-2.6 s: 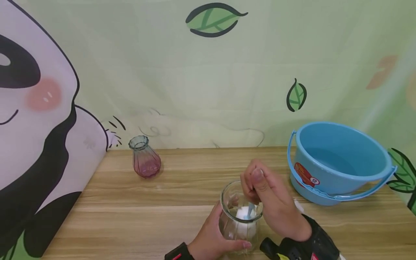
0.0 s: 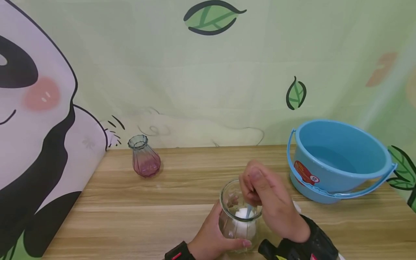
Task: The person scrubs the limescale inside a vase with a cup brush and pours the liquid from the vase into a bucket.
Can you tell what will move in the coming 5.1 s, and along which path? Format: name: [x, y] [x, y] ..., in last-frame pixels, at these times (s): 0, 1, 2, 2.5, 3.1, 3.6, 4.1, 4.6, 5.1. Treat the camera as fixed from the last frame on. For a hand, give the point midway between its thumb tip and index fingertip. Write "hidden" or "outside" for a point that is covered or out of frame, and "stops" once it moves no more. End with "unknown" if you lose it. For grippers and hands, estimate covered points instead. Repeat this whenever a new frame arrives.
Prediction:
right hand: [245, 177] [235, 182] [262, 178] [252, 178] [236, 182] [236, 182] [245, 180] [269, 173] [250, 178]

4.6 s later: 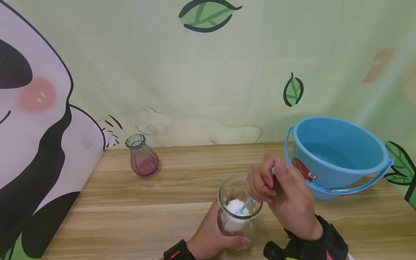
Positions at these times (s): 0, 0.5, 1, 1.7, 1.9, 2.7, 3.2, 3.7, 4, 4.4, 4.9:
cup brush with white sponge head and blue handle: [252, 199] [244, 203] [238, 206] [239, 207] [239, 206] [253, 197] [245, 201] [239, 204] [237, 206] [237, 205] [240, 200]
right hand: [265, 170] [246, 176] [235, 181] [234, 181] [235, 181] [267, 170] [250, 174] [237, 179] [233, 181] [233, 180] [243, 175]

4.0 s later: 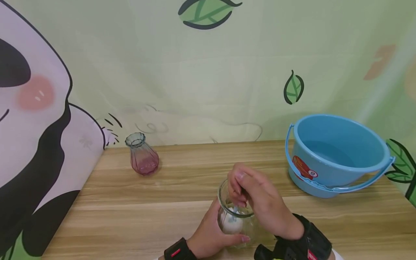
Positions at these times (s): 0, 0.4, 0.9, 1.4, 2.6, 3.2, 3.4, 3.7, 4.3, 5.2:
cup brush with white sponge head and blue handle: [237, 204] [237, 204] [240, 199] [254, 191] [240, 200] [237, 202] [237, 202] [240, 198] [244, 199] [240, 203]
right hand: [233, 179] [233, 179] [243, 174] [270, 166] [241, 175] [234, 178] [234, 177] [235, 176] [233, 176] [237, 178]

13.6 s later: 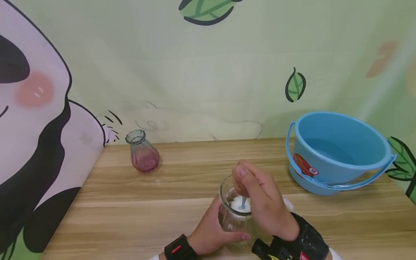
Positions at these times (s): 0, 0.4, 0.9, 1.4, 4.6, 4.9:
cup brush with white sponge head and blue handle: [244, 196] [246, 202] [244, 204] [242, 199] [317, 167] [304, 169]
right hand: [236, 176] [235, 178] [238, 178] [244, 174] [363, 158] [315, 162]

